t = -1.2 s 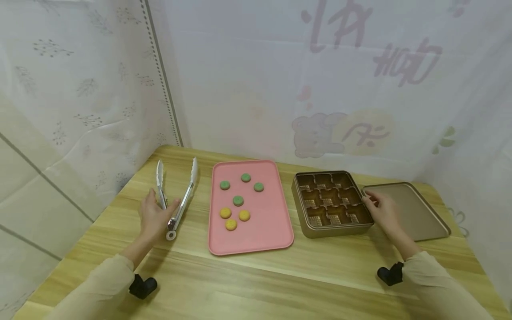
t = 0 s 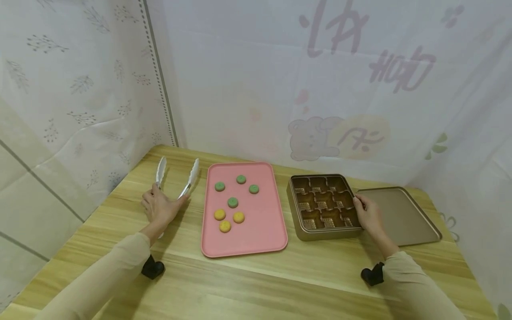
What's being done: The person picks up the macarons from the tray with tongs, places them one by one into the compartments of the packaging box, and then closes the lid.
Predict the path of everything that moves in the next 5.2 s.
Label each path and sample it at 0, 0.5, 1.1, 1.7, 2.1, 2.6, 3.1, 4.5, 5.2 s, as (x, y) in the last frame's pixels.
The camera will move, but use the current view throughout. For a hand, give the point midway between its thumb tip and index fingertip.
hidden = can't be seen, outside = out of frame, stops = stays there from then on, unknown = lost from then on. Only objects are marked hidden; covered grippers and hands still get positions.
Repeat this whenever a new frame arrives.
metal tongs with white tips: (171, 196) (173, 200) (184, 234) (190, 243) (192, 242) (193, 241) (194, 241) (279, 218) (285, 217)
yellow macaron: (225, 227) (225, 227) (225, 227) (225, 227) (225, 227) (225, 227) (226, 226) (313, 212) (315, 218)
left hand: (164, 191) (163, 202) (172, 239) (179, 249) (181, 247) (182, 247) (184, 248) (274, 221) (279, 224)

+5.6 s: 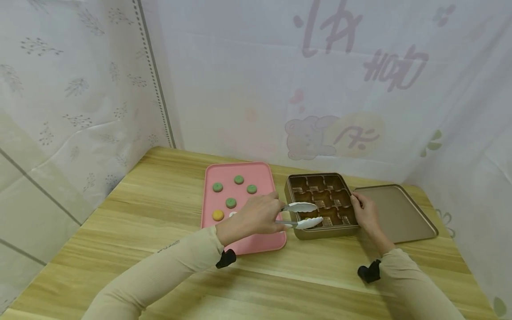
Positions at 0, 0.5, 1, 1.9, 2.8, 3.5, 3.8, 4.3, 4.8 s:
metal tongs with white tips: (284, 216) (280, 219) (232, 229) (206, 235) (207, 235) (206, 235) (205, 237) (205, 236) (214, 229)
yellow macaron: (238, 218) (238, 218) (238, 218) (238, 218) (238, 218) (238, 218) (238, 218) (237, 219) (245, 211)
left hand: (278, 223) (274, 225) (226, 235) (197, 239) (200, 239) (198, 239) (197, 242) (197, 242) (206, 235)

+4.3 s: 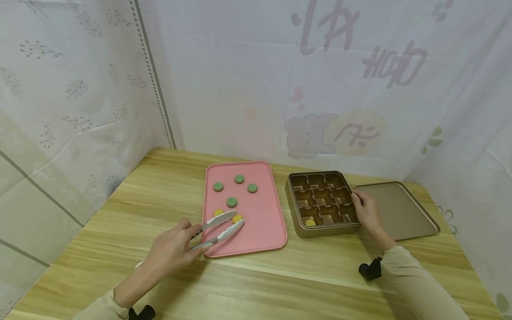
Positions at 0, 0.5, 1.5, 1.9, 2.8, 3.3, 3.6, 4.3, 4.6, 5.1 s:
metal tongs with white tips: (206, 236) (215, 228) (288, 212) (302, 214) (304, 217) (281, 222) (237, 222) (189, 232) stops
yellow macaron: (238, 219) (246, 210) (321, 202) (334, 206) (330, 216) (327, 221) stops
left hand: (198, 241) (207, 234) (281, 219) (297, 219) (300, 222) (273, 227) (231, 227) (180, 238) stops

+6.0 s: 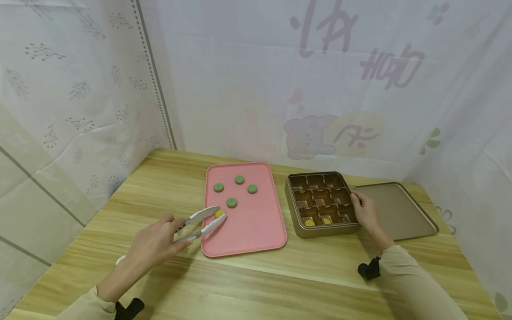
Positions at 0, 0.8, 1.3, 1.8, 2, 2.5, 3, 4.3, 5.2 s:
metal tongs with white tips: (190, 230) (213, 217) (257, 211) (299, 210) (308, 210) (319, 214) (319, 214) (245, 215) (206, 219)
yellow macaron: (220, 213) (243, 198) (290, 195) (330, 199) (339, 202) (347, 208) (347, 209) (344, 218) (344, 218)
left hand: (180, 236) (205, 223) (249, 217) (291, 213) (300, 213) (312, 218) (311, 222) (237, 221) (196, 222)

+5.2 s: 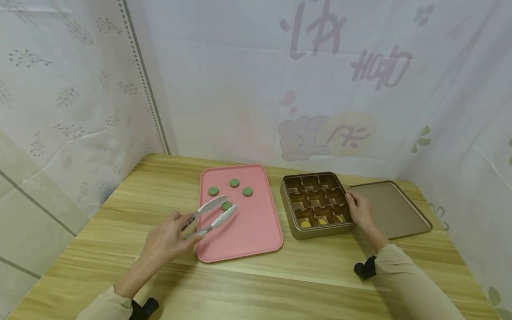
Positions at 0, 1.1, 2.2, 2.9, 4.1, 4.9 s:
metal tongs with white tips: (201, 223) (200, 222) (242, 205) (275, 206) (235, 210) (223, 207)
green macaron: (227, 205) (227, 204) (269, 189) (301, 194) (299, 206) (299, 206)
left hand: (190, 227) (191, 227) (234, 211) (267, 211) (229, 214) (216, 210)

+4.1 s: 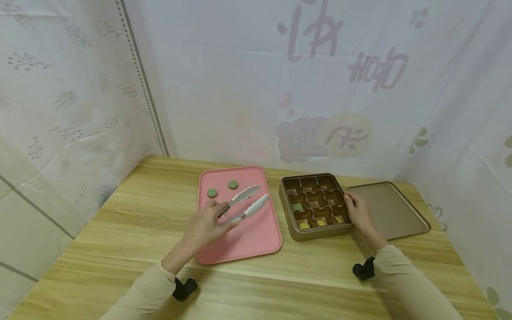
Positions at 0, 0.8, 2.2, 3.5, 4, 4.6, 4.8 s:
metal tongs with white tips: (234, 212) (222, 208) (225, 206) (289, 202) (292, 205) (291, 205) (278, 205)
green macaron: (246, 193) (246, 193) (247, 191) (316, 192) (318, 198) (316, 203) (315, 205)
left hand: (227, 216) (215, 212) (216, 214) (283, 205) (285, 213) (282, 209) (270, 209)

